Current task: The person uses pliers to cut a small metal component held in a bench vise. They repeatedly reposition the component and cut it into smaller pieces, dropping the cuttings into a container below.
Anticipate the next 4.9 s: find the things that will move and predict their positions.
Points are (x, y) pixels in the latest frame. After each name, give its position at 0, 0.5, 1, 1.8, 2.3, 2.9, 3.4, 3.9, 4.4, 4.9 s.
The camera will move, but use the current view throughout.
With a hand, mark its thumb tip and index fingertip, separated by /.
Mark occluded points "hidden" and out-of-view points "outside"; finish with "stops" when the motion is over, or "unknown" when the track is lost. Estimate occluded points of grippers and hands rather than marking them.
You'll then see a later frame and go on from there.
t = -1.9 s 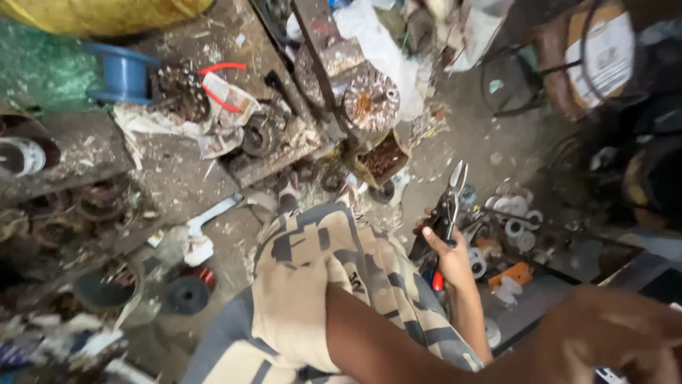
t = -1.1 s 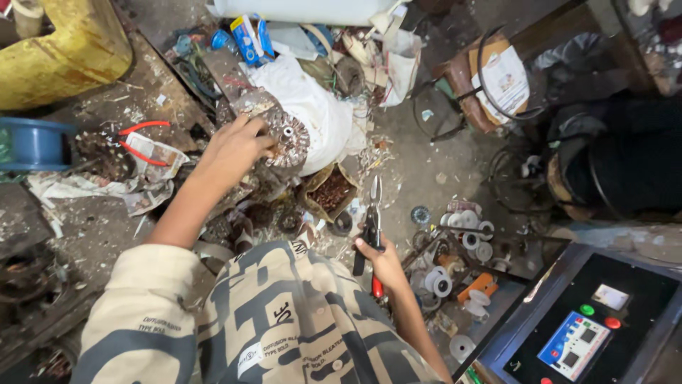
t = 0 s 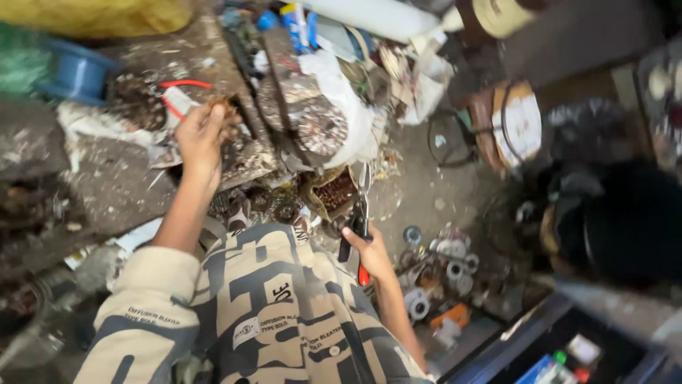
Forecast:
round motor stator with copper windings: (321, 128) (321, 128) (321, 128) (265, 125) (277, 110) (306, 115) (292, 103) (221, 98) (42, 232) (34, 277)
black metal snips with red grip: (358, 219) (317, 151) (259, 129) (319, 251) (345, 242) (381, 255) (354, 263) (351, 240) (200, 99) outside
clump of copper wire: (225, 115) (91, 285) outside hidden hidden hidden hidden hidden hidden hidden
left hand: (222, 103)/(228, 99) (66, 275)/(80, 265) outside (248, 125)/(238, 114) (279, 99)/(275, 94) (289, 134)/(318, 116) (290, 117)/(311, 102) (207, 106)/(207, 85) (36, 242)/(18, 226) (35, 287)/(4, 278)
right hand: (344, 230)/(345, 223) (295, 186)/(302, 180) (218, 176)/(223, 166) (299, 264)/(312, 260) (348, 257)/(357, 244) (374, 260)/(375, 262) (341, 267)/(348, 260) (335, 250)/(338, 236) (144, 98)/(150, 57) outside

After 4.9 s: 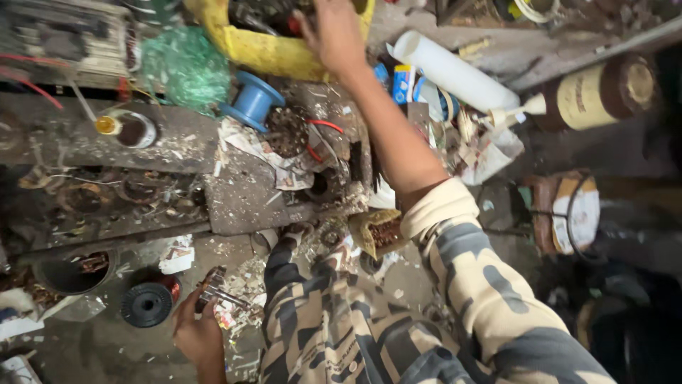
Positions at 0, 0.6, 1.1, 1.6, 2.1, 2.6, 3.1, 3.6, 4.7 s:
round motor stator with copper windings: (211, 291) (219, 266) (317, 198) (475, 234) (477, 241) (473, 236) (472, 229) (488, 230) (511, 259)
black metal snips with red grip: (298, 21) (278, 11) stops
red-handled pliers: (313, 133) (325, 137) (375, 258) (414, 352) (416, 295) (416, 259) (423, 259) (416, 247) (430, 259)
left hand: (214, 301)/(198, 290) (218, 274)/(205, 262) (302, 185)/(312, 173) (431, 238)/(454, 239) (487, 219)/(486, 210) (486, 218)/(481, 213) (480, 214)/(475, 209) (488, 215)/(484, 213) (507, 237)/(502, 231)
right hand: (288, 15)/outside (324, 131)/(328, 107) (396, 280)/(399, 262) (433, 357)/(429, 350) (436, 310)/(432, 301) (443, 280)/(441, 274) (454, 281)/(454, 273) (445, 261)/(441, 258) (473, 277)/(463, 278)

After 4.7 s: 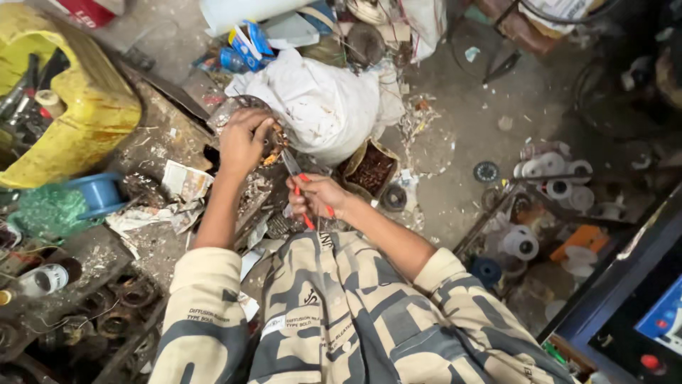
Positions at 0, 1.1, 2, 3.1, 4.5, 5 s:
round motor stator with copper windings: (265, 141) (239, 164) (229, 160) (232, 156) (234, 148) (225, 143)
red-handled pliers: (300, 182) (286, 178) (273, 179) (281, 193) (287, 187) (277, 184)
left hand: (271, 118)/(270, 115) (265, 184)/(266, 157) (258, 185)/(247, 146) (250, 145)/(248, 142) (251, 139)/(249, 136) (243, 133)/(239, 131)
right hand: (288, 179)/(280, 188) (295, 192)/(287, 173) (279, 188)/(280, 182) (278, 195)/(279, 202) (283, 191)/(289, 196) (270, 188)/(271, 197)

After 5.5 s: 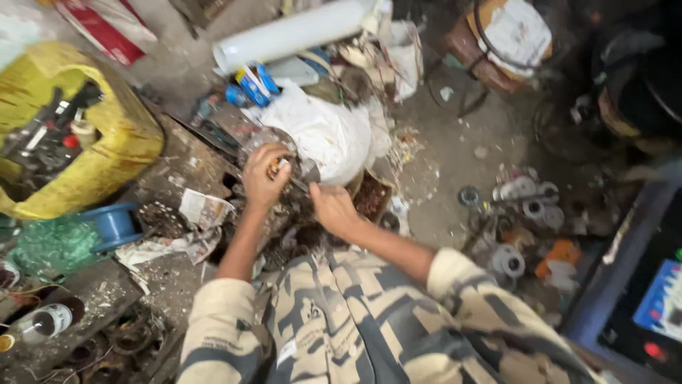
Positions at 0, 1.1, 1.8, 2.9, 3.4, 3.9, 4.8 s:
round motor stator with copper windings: (276, 167) (263, 176) (270, 176) (271, 174) (271, 173) stops
red-handled pliers: (310, 192) (303, 212) (316, 219) (307, 210) (322, 220) (307, 221) (312, 213)
left hand: (292, 161)/(288, 152) (274, 161)/(272, 159) (273, 160)/(278, 156) (275, 163)/(277, 156) (282, 159)/(284, 154) (279, 153)/(281, 150) (283, 154)/(283, 144)
right hand: (313, 197)/(312, 189) (294, 216)/(302, 226) (320, 229)/(313, 223) (312, 219)/(313, 209) (318, 225)/(320, 229) (305, 226)/(301, 228) (310, 219)/(310, 219)

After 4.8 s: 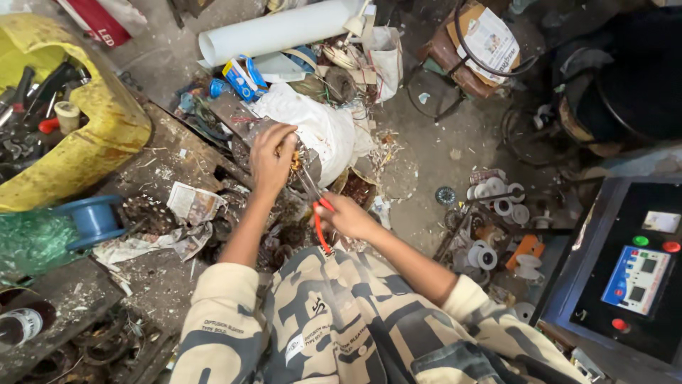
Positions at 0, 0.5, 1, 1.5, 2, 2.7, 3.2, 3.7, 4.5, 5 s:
red-handled pliers: (319, 202) (324, 209) (329, 198) (328, 197) (317, 195) (310, 195) (327, 203) (314, 198) (313, 177) (322, 192)
left hand: (296, 139)/(295, 129) (299, 136)/(297, 134) (296, 137)/(294, 134) (295, 137)/(296, 133) (294, 137)/(296, 134) (310, 164)/(306, 136) (306, 136)/(297, 134) (298, 133)/(292, 130) (292, 126)/(292, 123) (311, 144)/(308, 134)
right hand: (317, 208)/(315, 208) (323, 215)/(325, 218) (325, 203)/(330, 211) (325, 201)/(334, 207) (316, 199)/(320, 197) (312, 201)/(316, 197) (326, 209)/(327, 211) (309, 200)/(309, 202) (307, 183)/(314, 170) (317, 193)/(315, 181)

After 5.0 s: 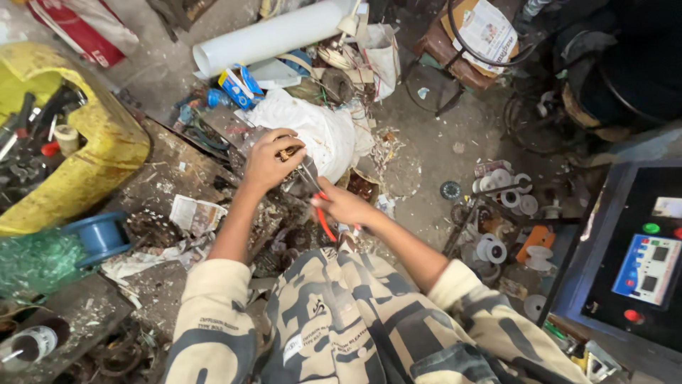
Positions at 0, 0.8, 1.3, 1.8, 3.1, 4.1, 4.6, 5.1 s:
left hand: (303, 151)/(300, 142) (293, 142)/(291, 139) (291, 139)/(289, 134) (291, 144)/(292, 139) (288, 146)/(290, 142) (302, 150)/(294, 142) (294, 145)/(287, 136) (306, 151)/(301, 141)
right hand: (313, 199)/(312, 187) (324, 206)/(324, 190) (313, 202)/(314, 196) (325, 210)/(321, 194) (311, 203)/(313, 183) (319, 209)/(320, 209) (304, 196)/(309, 176) (325, 205)/(327, 201)

